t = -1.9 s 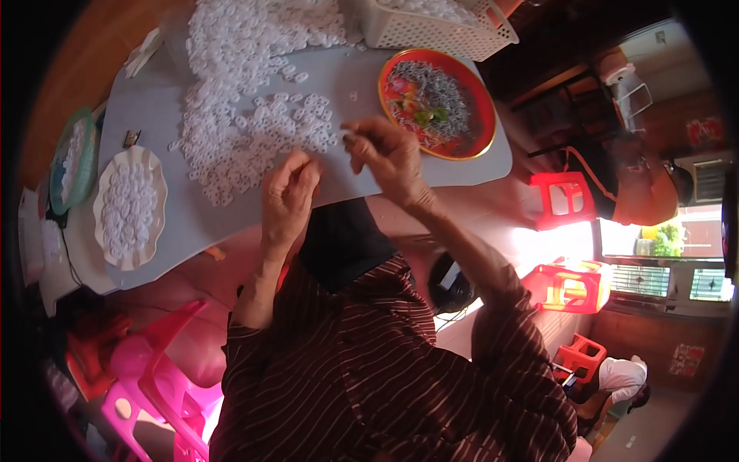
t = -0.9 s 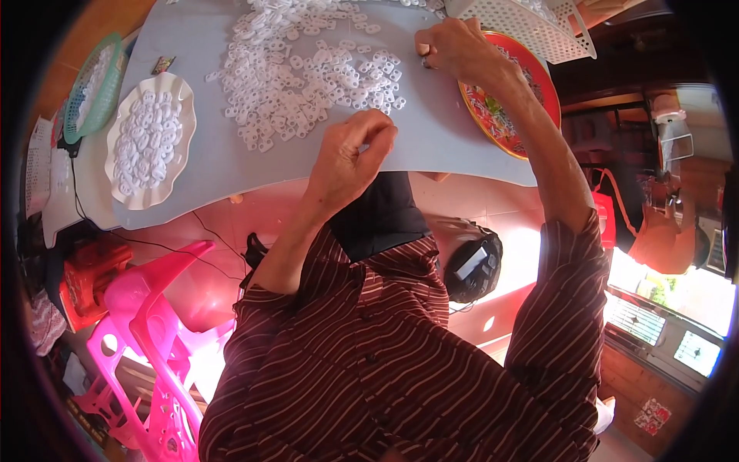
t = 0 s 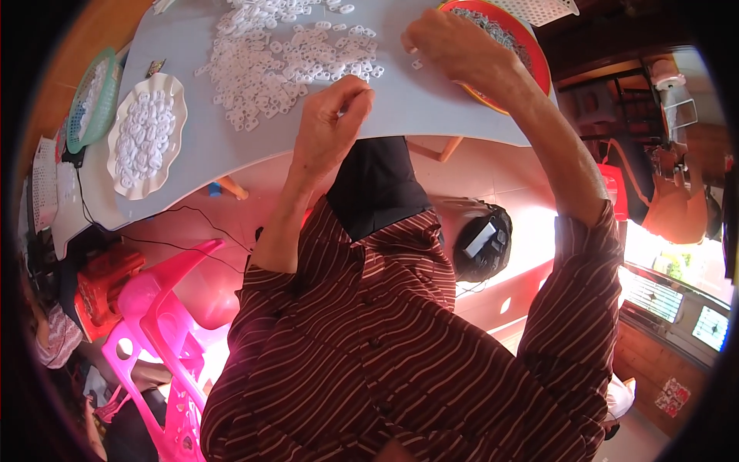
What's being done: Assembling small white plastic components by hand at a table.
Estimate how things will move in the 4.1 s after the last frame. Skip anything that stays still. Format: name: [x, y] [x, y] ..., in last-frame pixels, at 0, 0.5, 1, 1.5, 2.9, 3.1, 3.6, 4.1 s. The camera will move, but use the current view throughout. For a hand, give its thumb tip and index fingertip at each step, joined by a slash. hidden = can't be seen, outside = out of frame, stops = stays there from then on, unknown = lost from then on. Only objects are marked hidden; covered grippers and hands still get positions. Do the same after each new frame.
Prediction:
left hand: [367, 97]/[366, 103] [372, 92]/[369, 98] [379, 66]/[378, 79] [355, 83]/[356, 84] [372, 93]/[370, 94] [376, 96]/[374, 96] stops
right hand: [425, 52]/[418, 46] [423, 53]/[426, 53] [394, 72]/[392, 69] [382, 85]/[379, 80] [387, 19]/[383, 14] outside [354, 0]/outside [357, 16]/[354, 13]

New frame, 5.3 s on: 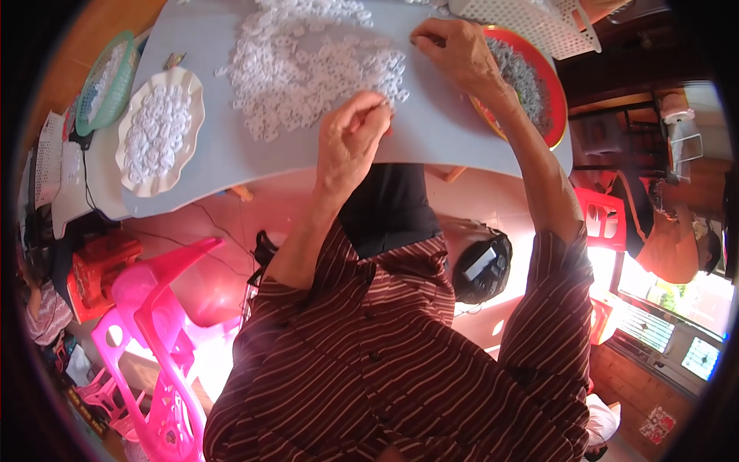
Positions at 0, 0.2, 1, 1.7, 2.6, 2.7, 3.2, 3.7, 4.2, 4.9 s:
right hand: [425, 38]/[421, 35] [477, 14]/[474, 11] [490, 47]/[482, 41] [484, 61]/[483, 55] [411, 102]/[412, 86] [411, 104]/[413, 86] [412, 106]/[415, 88] stops

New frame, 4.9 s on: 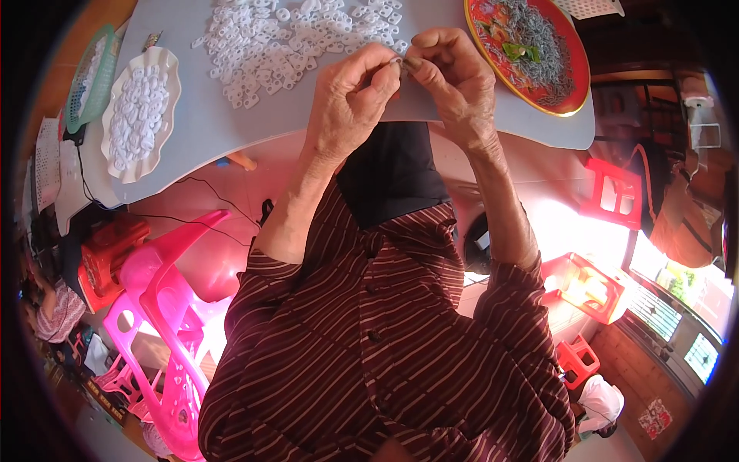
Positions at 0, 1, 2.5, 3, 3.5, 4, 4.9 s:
small white oval plastic shell: [396, 60] [402, 55] [401, 46] [408, 44] [397, 46] [396, 48] [392, 40]
left hand: [396, 66]/[394, 73] [399, 61]/[400, 56] [390, 43]/[385, 34] [373, 25]/[385, 39] [384, 21]/[381, 33] [383, 20]/[379, 35] [379, 37]/[376, 43]
right hand: [414, 62]/[418, 42] [414, 58]/[410, 56] [416, 46]/[405, 39] [411, 48]/[409, 30] [401, 47]/[406, 20] [398, 50]/[405, 20] [399, 54]/[399, 28]

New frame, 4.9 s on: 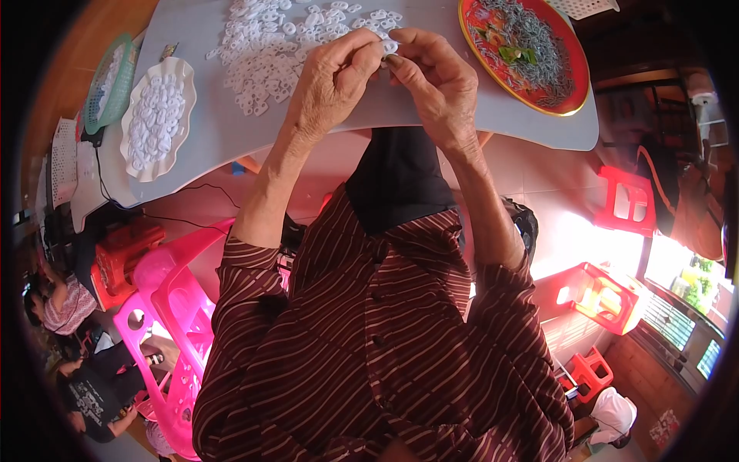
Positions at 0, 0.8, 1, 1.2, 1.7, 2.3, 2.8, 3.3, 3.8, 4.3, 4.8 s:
small white oval plastic shell: [388, 50] [382, 60] [381, 65] [383, 67] [385, 71] hidden hidden hidden hidden hidden hidden
left hand: [376, 47]/[374, 53] [368, 51]/[366, 57] [369, 55]/[367, 59] [369, 58]/[366, 66] [369, 64]/[369, 69] [366, 62]/[367, 79] [341, 52]/[356, 65] [356, 58]/[363, 73] stops
right hand: [395, 62]/[394, 37] [371, 81]/[380, 47] [371, 82]/[380, 54] [373, 83]/[383, 60] [377, 81]/[385, 67] outside [330, 9]/[321, 1] outside [312, 6]/[322, 0] [327, 6]/[323, 4] [325, 13]/[324, 8]

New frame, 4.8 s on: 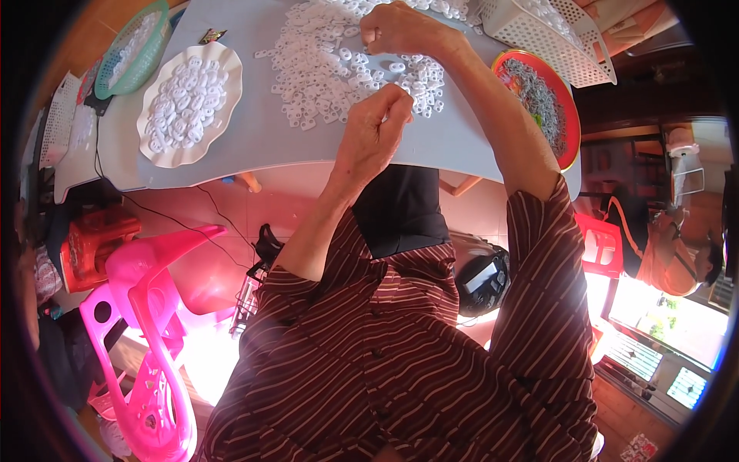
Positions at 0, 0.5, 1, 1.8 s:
small white oval plastic shell: [372, 38] [386, 54] [417, 94] [427, 116]
left hand: [407, 101]/[405, 117] [407, 98]/[406, 107] [416, 98]/[419, 95] [421, 116]/[423, 113]
right hand: [372, 46]/[371, 40] [390, 50]/[387, 46] [424, 97]/[420, 94] [508, 76]/[513, 73]

